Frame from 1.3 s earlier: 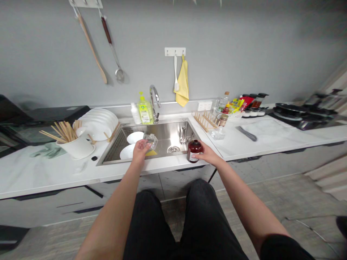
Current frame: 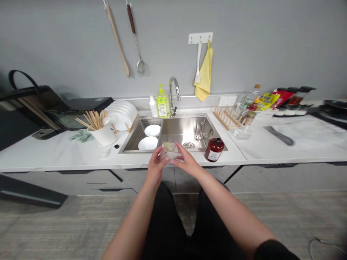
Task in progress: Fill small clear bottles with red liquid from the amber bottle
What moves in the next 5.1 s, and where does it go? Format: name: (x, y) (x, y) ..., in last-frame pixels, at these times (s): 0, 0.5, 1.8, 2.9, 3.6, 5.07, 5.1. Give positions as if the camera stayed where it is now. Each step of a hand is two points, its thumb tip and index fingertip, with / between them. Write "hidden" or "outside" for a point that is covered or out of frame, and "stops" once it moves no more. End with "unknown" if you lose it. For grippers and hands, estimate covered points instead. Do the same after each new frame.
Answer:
small clear square bottle: (170, 151) (174, 145) (174, 148) (177, 146) stops
white pump cap with tube: (106, 153) (109, 148) (164, 143) (172, 141) (172, 141) stops
left hand: (168, 157)/(162, 148) (115, 148)/(109, 146) (165, 144)/(163, 144) (173, 143)/(169, 135) (177, 146)/(171, 140) (174, 143)/(172, 140) (174, 144)/(171, 140)
right hand: (170, 162)/(173, 143) (172, 151)/(175, 140) (170, 157)/(172, 144) (171, 153)/(175, 143) stops

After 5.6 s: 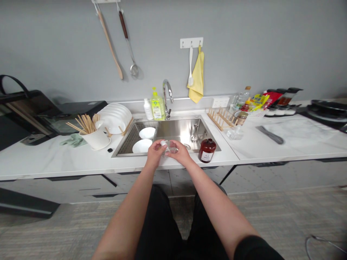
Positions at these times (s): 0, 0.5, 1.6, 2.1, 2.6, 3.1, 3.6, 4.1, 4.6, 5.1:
small clear square bottle: (169, 147) (168, 147) (89, 153) stops
white pump cap with tube: (163, 143) (164, 144) (82, 155) (85, 153) hidden hidden hidden hidden hidden hidden
small clear square bottle: (235, 134) (235, 134) (235, 134) (235, 134) (235, 134) (235, 134) (235, 134) (236, 134) (245, 156) (199, 191)
white pump cap with tube: hidden hidden hidden hidden hidden hidden hidden hidden (249, 151) (197, 179)
left hand: (167, 145)/(164, 143) (168, 151)/(165, 144) (84, 145)/(81, 151) (86, 152)/(83, 151) (95, 158)/(87, 152) (164, 149)/(164, 142) (168, 150)/(167, 144) (167, 150)/(166, 144) (164, 152)/(164, 149) (193, 187)/(195, 177)
right hand: (165, 154)/(169, 142) (164, 154)/(169, 142) (166, 153)/(166, 144) (166, 152)/(167, 146) (167, 152)/(166, 147) (179, 165)/(177, 163) (236, 140)/(248, 137) (230, 137)/(241, 135) (239, 161)/(243, 152) (195, 202)/(197, 176)

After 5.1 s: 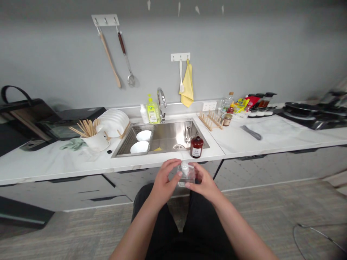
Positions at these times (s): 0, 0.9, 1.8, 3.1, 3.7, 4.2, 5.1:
small clear square bottle: (187, 176) (184, 195) (175, 219) (179, 219) (180, 217) (181, 217) (181, 214)
white pump cap with tube: (185, 167) (180, 187) (171, 211) (175, 212) (175, 209) (175, 208) (175, 204)
left hand: (181, 172)/(184, 165) (179, 192)/(184, 186) (176, 220)/(174, 211) (181, 219)/(179, 207) (180, 217)/(179, 208) (183, 216)/(180, 206) (180, 210)/(179, 204)
right hand: (184, 185)/(186, 166) (179, 210)/(178, 185) (171, 242)/(171, 205) (175, 239)/(176, 205) (175, 240)/(175, 204) (176, 240)/(176, 204) (178, 235)/(178, 202)

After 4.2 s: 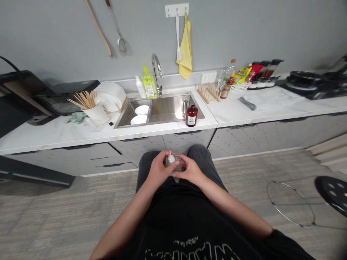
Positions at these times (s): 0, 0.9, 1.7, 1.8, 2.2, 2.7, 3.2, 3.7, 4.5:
small clear square bottle: (176, 164) (176, 163) (177, 158) (177, 158) (177, 158) (176, 158) (173, 153) (164, 134) (167, 125)
white pump cap with tube: (171, 157) (170, 153) (172, 143) (171, 143) (171, 144) (167, 144) (157, 141) (123, 122) (101, 127)
left hand: (176, 162)/(174, 157) (174, 158)/(174, 154) (174, 148)/(175, 145) (174, 148)/(174, 146) (174, 149)/(175, 146) (171, 148)/(172, 145) (160, 147)/(160, 142) (127, 128)/(123, 128) (104, 129)/(102, 129)
right hand: (171, 176)/(172, 157) (173, 174)/(174, 156) (173, 167)/(175, 152) (173, 167)/(175, 152) (173, 167)/(176, 152) (172, 167)/(175, 152) (171, 161)/(173, 147) (161, 140)/(164, 130) (164, 130)/(167, 122)

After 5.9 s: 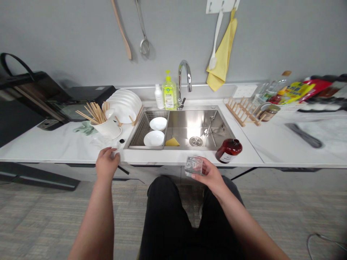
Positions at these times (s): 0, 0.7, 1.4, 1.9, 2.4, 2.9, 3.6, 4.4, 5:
amber bottle with white label: (229, 150) (229, 150) (229, 150) (229, 150) (229, 150) (229, 150) (225, 139) (199, 121) (198, 125)
small clear square bottle: (194, 165) (195, 167) (196, 168) (194, 168) (194, 167) (187, 163) (186, 138) (185, 117) (185, 120)
left hand: (118, 153)/(117, 150) (118, 151)/(114, 148) (117, 150)/(113, 148) (141, 154)/(138, 148) (196, 179)/(190, 156) (191, 174)/(182, 155) (190, 146)/(183, 132) (187, 122)/(184, 113) (186, 124)/(182, 115)
right hand: (191, 176)/(194, 159) (192, 178)/(195, 161) (193, 178)/(196, 161) (191, 179)/(194, 161) (192, 180)/(192, 158) (234, 164)/(245, 155) (219, 147)/(222, 132) (196, 127)/(198, 118) (196, 132)/(196, 122)

